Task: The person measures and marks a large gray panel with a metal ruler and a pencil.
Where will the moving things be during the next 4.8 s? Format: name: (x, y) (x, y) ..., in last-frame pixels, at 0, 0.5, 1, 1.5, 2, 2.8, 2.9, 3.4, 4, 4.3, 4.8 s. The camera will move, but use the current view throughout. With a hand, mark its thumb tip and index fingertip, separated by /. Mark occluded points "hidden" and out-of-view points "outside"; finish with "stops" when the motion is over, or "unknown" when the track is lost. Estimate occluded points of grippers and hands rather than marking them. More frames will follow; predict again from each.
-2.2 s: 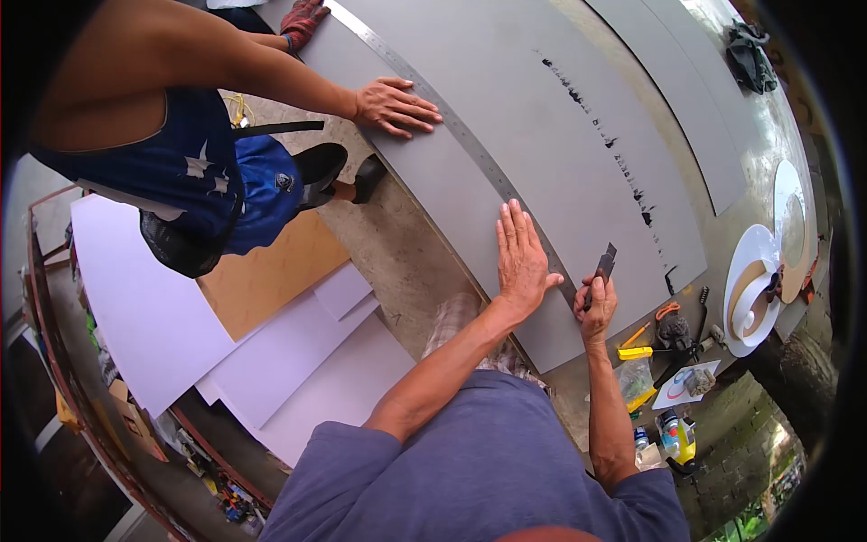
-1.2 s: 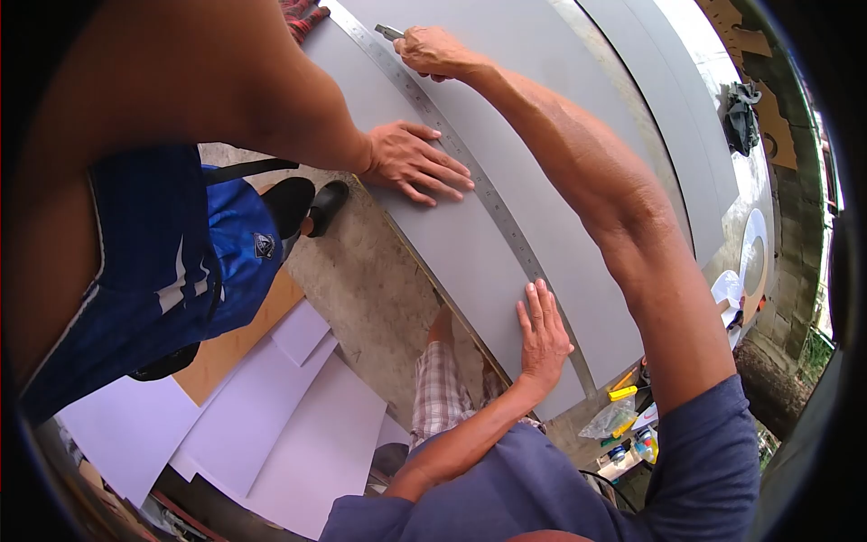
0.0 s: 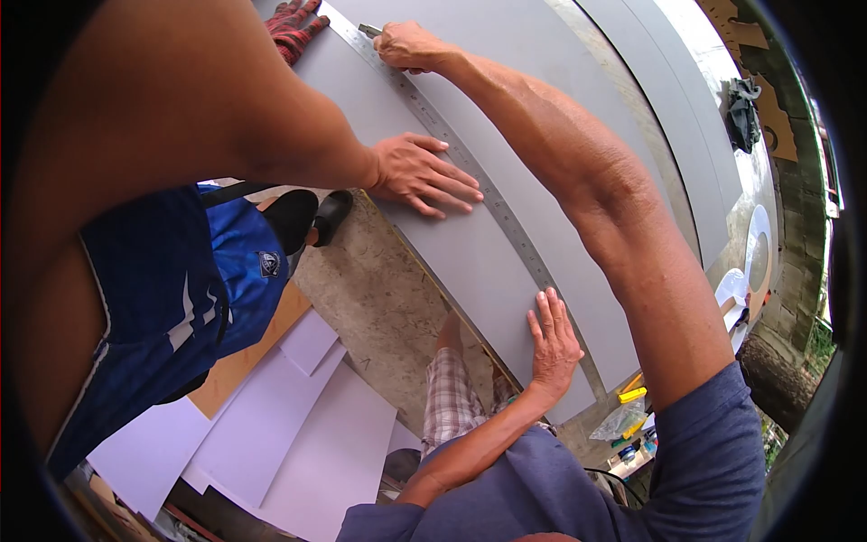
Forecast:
dark utility knife: (374, 33) (368, 30) (360, 26) (368, 33) (393, 50) (470, 137) (483, 152) (541, 245) (571, 299) (579, 318) (597, 361)
left hand: (579, 350)/(557, 301) (569, 342)/(558, 300) (562, 335)/(556, 300) (568, 338)/(558, 299) (574, 345)/(557, 298) unknown
right hand: (384, 53)/(387, 62) (375, 47)/(381, 55) (367, 46)/(373, 51) (376, 48)/(381, 57) (409, 75)/(417, 78) (482, 160)/(489, 168) (492, 175)/(498, 181) (545, 265)/(556, 269) (574, 317)/(582, 316) (581, 334)/(590, 332) (599, 374)/(606, 376)

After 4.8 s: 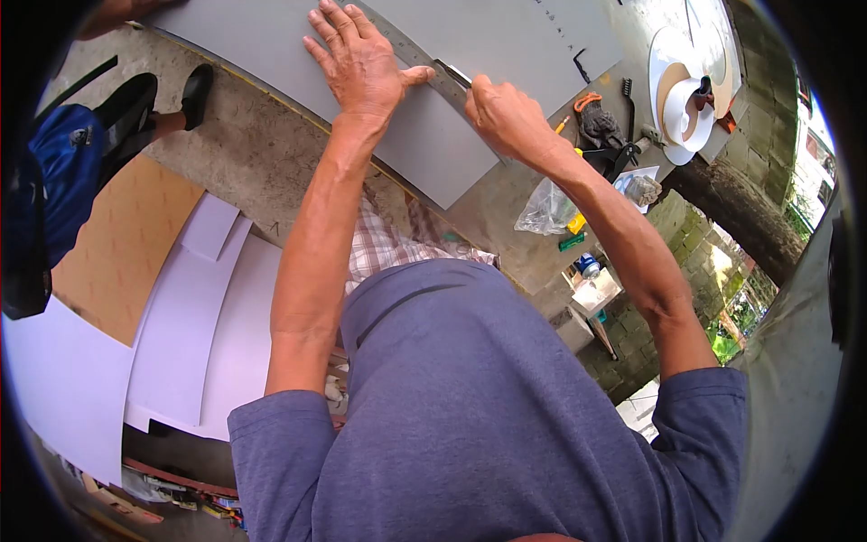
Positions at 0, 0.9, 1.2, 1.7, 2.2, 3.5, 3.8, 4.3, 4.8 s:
dark utility knife: (459, 79) (530, 167) (531, 171) (537, 185) (406, 14) hidden hidden hidden hidden
left hand: (423, 70)/(340, 7) (421, 71)/(347, 5) (425, 69)/(346, 4) (426, 74)/(346, 5) (428, 72)/(350, 3) (367, 32)/(353, 6) (370, 31)/(354, 4) unknown
right hand: (470, 97)/(489, 105) (535, 182)/(545, 184) (535, 186)/(546, 188) (536, 198)/(546, 205) (410, 24)/(427, 39) unknown

